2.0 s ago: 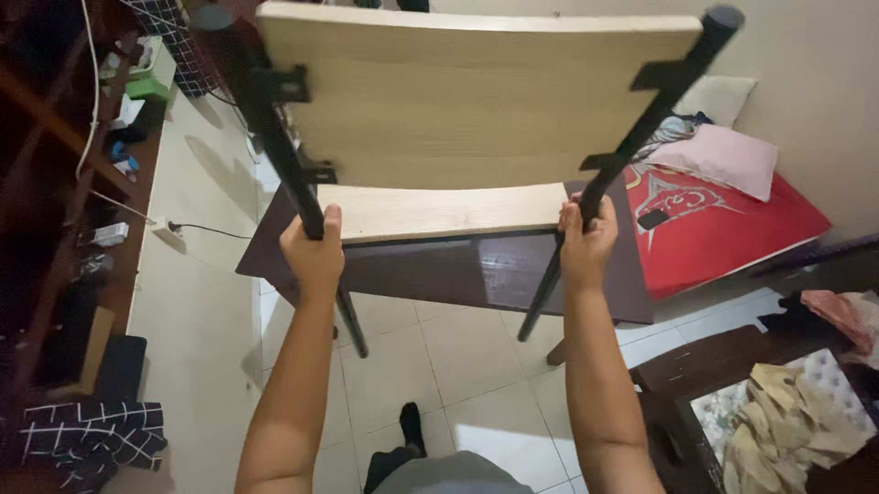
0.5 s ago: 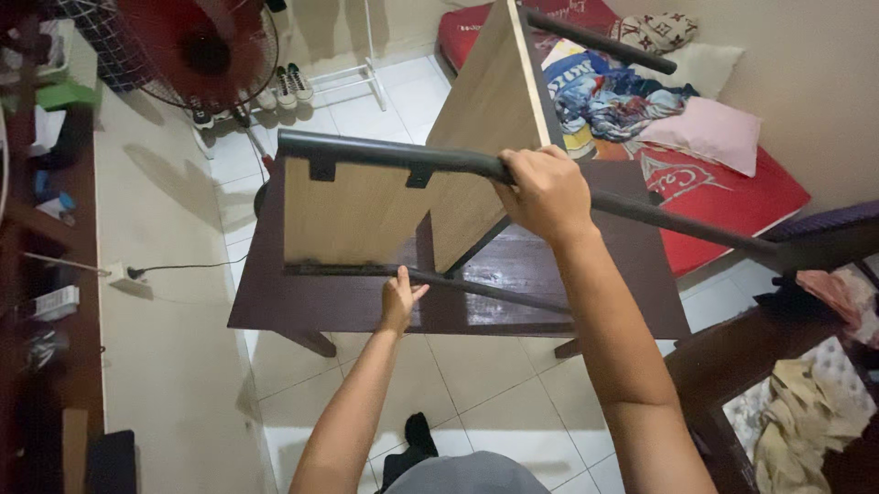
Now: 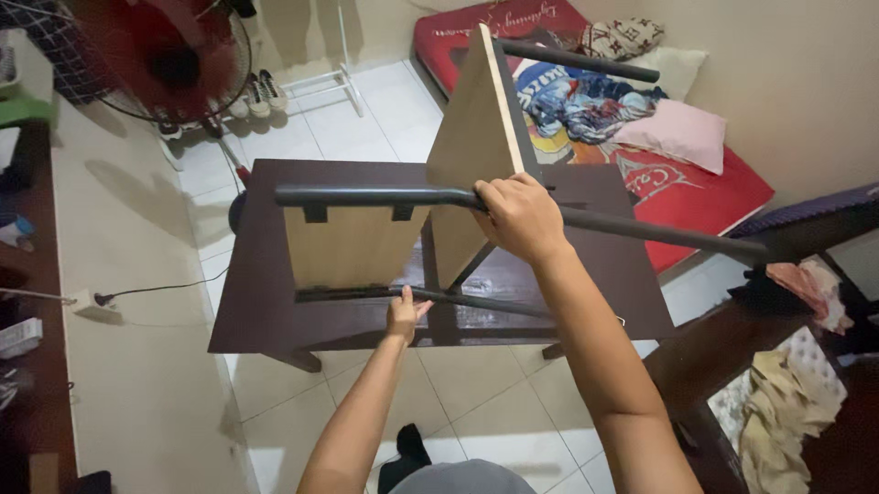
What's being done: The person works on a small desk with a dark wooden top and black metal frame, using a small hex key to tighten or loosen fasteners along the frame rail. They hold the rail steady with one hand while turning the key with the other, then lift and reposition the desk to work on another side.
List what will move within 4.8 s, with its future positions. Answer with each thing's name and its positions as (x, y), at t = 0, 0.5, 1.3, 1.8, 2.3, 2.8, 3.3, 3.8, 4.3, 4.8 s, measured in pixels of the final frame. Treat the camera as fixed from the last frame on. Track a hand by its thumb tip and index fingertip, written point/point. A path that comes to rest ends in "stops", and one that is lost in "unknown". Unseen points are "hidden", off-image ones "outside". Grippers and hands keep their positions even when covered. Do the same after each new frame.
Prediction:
wooden chair with black metal frame: (467, 178) (469, 186) (471, 187) (471, 198) (468, 201) (463, 210) (460, 208) (467, 222) (466, 215) (455, 227)
small silver hex key: (621, 321) (621, 321) (621, 321) (621, 321) (621, 321) (621, 321) (621, 321) (621, 321) (611, 320) (584, 317)
left hand: (406, 268)/(428, 281) (404, 275)/(428, 289) (426, 273)/(453, 291) (432, 288)/(450, 297) (438, 291)/(452, 297) (435, 292)/(443, 293) (467, 283)/(473, 278) (536, 332)/(545, 313) (579, 330)/(583, 314) (576, 328)/(570, 321)
right hand: (476, 212)/(478, 191) (464, 219)/(466, 203) (460, 237)/(459, 214) (473, 243)/(465, 228) (459, 246)/(459, 235) (449, 264)/(449, 242) (436, 264)/(436, 240) (558, 320)/(563, 311) (614, 328)/(618, 327) (604, 318)/(605, 313)

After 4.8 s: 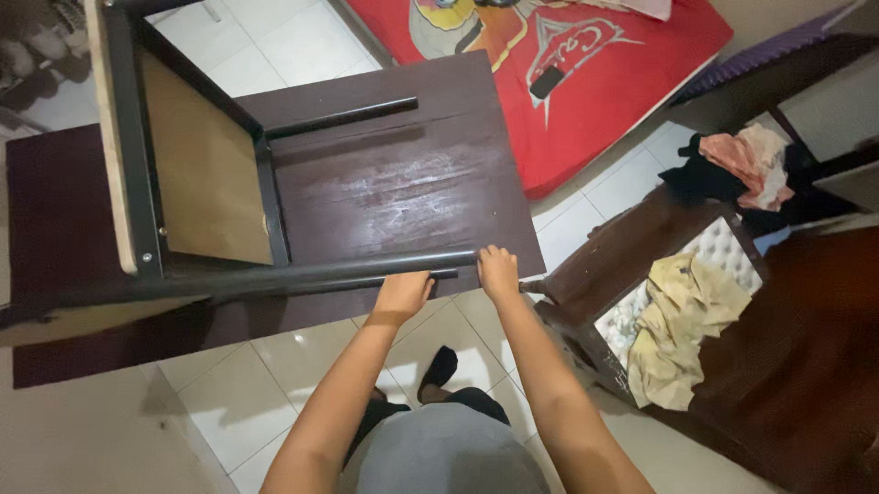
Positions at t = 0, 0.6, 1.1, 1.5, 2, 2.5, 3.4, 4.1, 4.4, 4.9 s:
small silver hex key: (436, 270) (384, 279) (189, 349) (163, 328) (140, 297) (131, 301) (134, 292) (149, 286) (148, 288) (154, 282)
left hand: (433, 282)/(427, 273) (379, 302)/(379, 281) (198, 372)/(193, 355) (129, 356)/(118, 337) (87, 327)/(60, 310) (83, 305)/(47, 277) (92, 300)/(61, 276) (87, 298)/(62, 280) (89, 294)/(64, 277) (85, 292)/(64, 272)
right hand: (476, 258)/(478, 251) (401, 285)/(393, 281) (212, 354)/(200, 343) (181, 330)/(170, 320) (154, 301)/(155, 292) (146, 304)/(147, 295) (145, 295)/(152, 291) (158, 289)/(166, 290) (162, 291)/(166, 291) (158, 285)/(174, 283)

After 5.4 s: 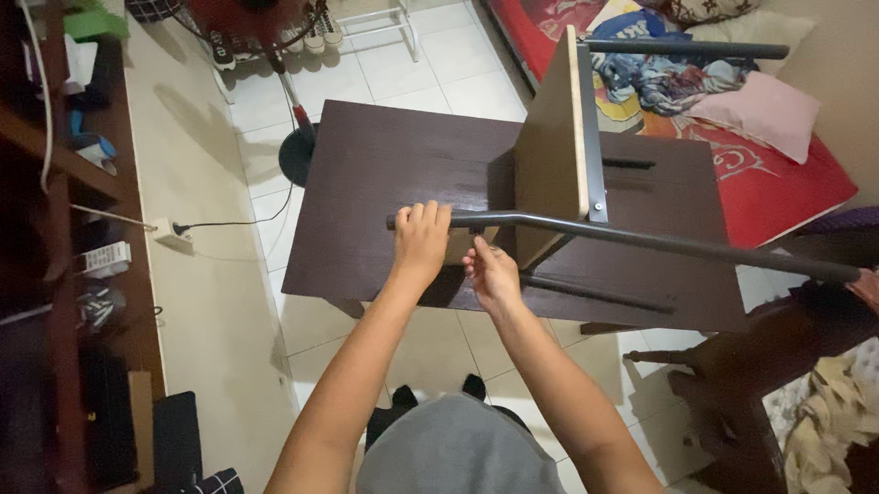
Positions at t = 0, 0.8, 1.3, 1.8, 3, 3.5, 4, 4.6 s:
right hand: (479, 238)/(477, 247) (476, 239)/(486, 242) (477, 242)/(484, 239) (474, 253)/(470, 237) (474, 243)/(482, 240) (485, 254)/(477, 239) (481, 247)/(486, 234) (490, 259)/(492, 255)

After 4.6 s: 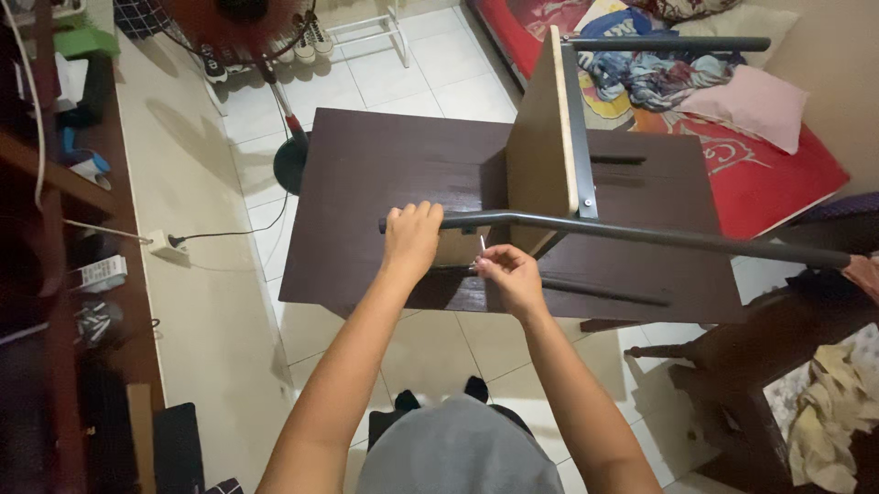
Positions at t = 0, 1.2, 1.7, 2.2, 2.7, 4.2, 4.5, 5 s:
right hand: (486, 258)/(487, 255) (472, 249)/(464, 250) (475, 246)/(467, 249) (476, 243)/(469, 245) (474, 240)/(469, 244) stops

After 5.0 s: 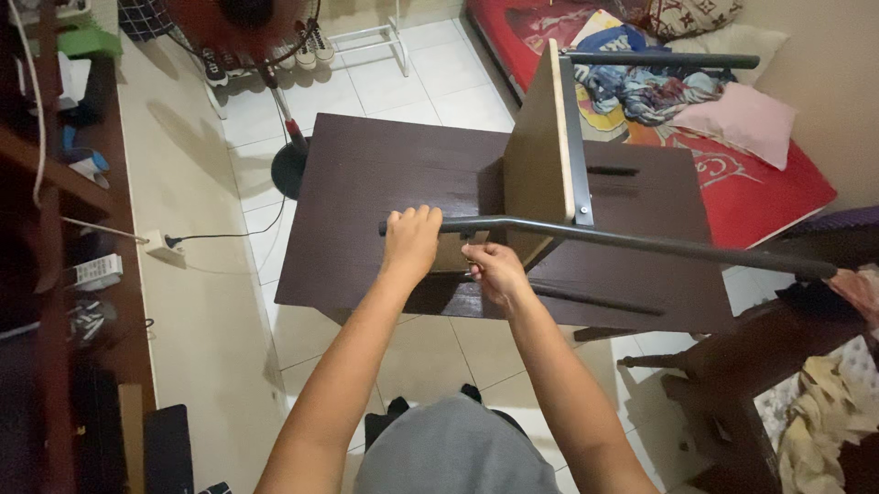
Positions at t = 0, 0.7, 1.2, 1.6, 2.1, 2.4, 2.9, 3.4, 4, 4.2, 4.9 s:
right hand: (464, 247)/(466, 251) (467, 243)/(459, 246) (464, 244)/(464, 252) (467, 243)/(464, 249) (467, 252)/(462, 245) (467, 248)/(463, 250) (471, 259)/(463, 245) (461, 260)/(460, 248) (467, 267)/(470, 246) (468, 256)/(469, 251) (469, 251)/(465, 253)

